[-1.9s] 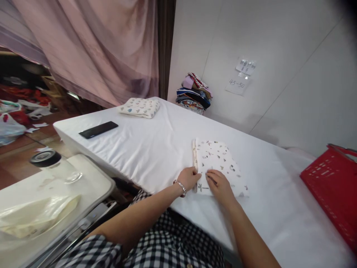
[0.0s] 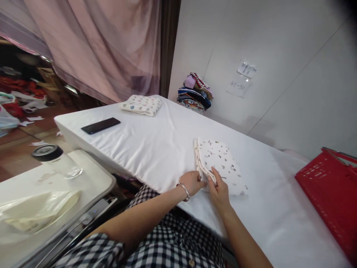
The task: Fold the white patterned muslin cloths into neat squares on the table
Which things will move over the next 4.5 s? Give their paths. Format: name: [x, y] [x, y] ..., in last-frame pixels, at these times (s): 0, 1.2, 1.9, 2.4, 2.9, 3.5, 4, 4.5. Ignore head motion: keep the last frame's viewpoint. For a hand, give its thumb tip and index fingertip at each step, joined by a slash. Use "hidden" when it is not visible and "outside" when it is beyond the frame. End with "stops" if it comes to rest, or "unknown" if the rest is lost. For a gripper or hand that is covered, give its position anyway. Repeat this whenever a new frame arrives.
white muslin cloth with small colorful prints: [220, 167] [217, 166] [216, 167] [216, 165] [216, 166] [210, 165] [212, 168] [216, 169]
left hand: [205, 184]/[200, 183] [197, 180]/[196, 183] [197, 181]/[195, 185] [199, 163]/[195, 165] [203, 150]/[197, 145] [199, 148]/[197, 142] stops
right hand: [210, 179]/[212, 168] [202, 185]/[203, 170] [198, 187]/[198, 172] [193, 188]/[196, 171] [191, 192]/[194, 172] [219, 167]/[223, 160] [231, 162]/[235, 162] [230, 161]/[226, 162]

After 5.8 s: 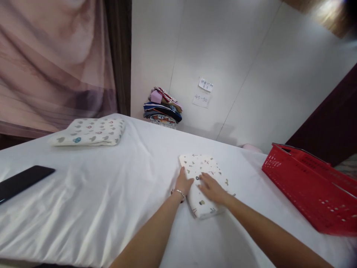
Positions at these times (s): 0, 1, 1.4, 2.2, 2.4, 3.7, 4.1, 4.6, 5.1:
white muslin cloth with small colorful prints: [203, 182] [197, 185] stops
left hand: [192, 178]/[184, 167] [183, 176]/[185, 169] [188, 175]/[185, 169] [186, 175]/[184, 168] unknown
right hand: [201, 182]/[201, 173] [213, 175]/[215, 177] [216, 174]/[217, 178] [211, 166]/[212, 170] [213, 167]/[213, 171] [208, 162]/[210, 167] [207, 159]/[208, 163] [211, 167]/[213, 168] [220, 184]/[221, 181]

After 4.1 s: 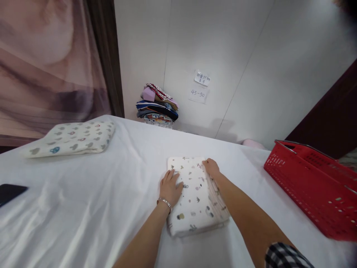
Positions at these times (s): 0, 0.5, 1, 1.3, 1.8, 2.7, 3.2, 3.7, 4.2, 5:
right hand: [204, 161]/[205, 165] [208, 170]/[211, 172] [218, 191]/[220, 187] [222, 203]/[225, 204] [228, 204]/[230, 208] [222, 198]/[223, 196] [222, 190]/[222, 194] [221, 190]/[221, 194] [218, 187]/[219, 190] [211, 182]/[216, 178]

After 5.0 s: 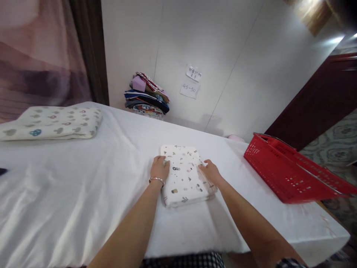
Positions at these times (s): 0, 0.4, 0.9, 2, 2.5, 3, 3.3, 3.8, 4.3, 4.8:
right hand: [200, 166]/[204, 163] [201, 164]/[201, 162] [200, 163]/[202, 161] [196, 159]/[198, 160] [196, 158]/[198, 161] [195, 158]/[199, 159] [195, 157]/[199, 159] [198, 156]/[198, 158] [197, 154]/[198, 160] [196, 152]/[197, 157]

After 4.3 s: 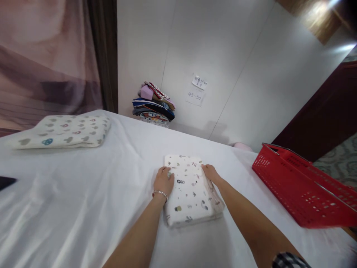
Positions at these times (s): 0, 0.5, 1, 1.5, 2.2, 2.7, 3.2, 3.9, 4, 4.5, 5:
white muslin cloth with small colorful prints: [190, 189] [190, 188] [189, 189] [190, 188] [188, 188] [188, 186] [190, 188] [184, 190] stops
left hand: [172, 174]/[171, 169] [172, 174]/[171, 169] [172, 174]/[171, 169] [172, 174]/[171, 169] [172, 174]/[171, 169] [171, 174]/[168, 168] [173, 190]/[164, 181] [168, 203]/[165, 192] [180, 215]/[180, 202] [196, 229]/[198, 219] [202, 225]/[202, 224]
right hand: [202, 165]/[203, 171] [201, 163]/[202, 168] [200, 162]/[202, 167] [201, 162]/[203, 160] [194, 174]/[197, 166] [205, 191]/[206, 180] [217, 204]/[216, 194] [212, 218]/[207, 211] [210, 220]/[206, 214] [208, 228]/[203, 222] [207, 226]/[201, 223]

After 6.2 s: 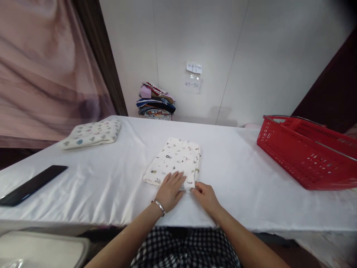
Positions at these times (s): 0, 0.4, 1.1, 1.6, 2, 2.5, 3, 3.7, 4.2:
left hand: [182, 191]/[187, 177] [188, 188]/[190, 178] [190, 171]/[189, 173] [193, 172]/[190, 173] [193, 173]/[190, 174] [193, 175]/[191, 175] [192, 171]/[192, 173] [195, 166]/[192, 167] [198, 166]/[195, 169]
right hand: [193, 189]/[194, 193] [196, 187]/[197, 192] [200, 170]/[197, 169] [199, 169]/[198, 172] [196, 173]/[196, 176] [196, 171]/[198, 176] stops

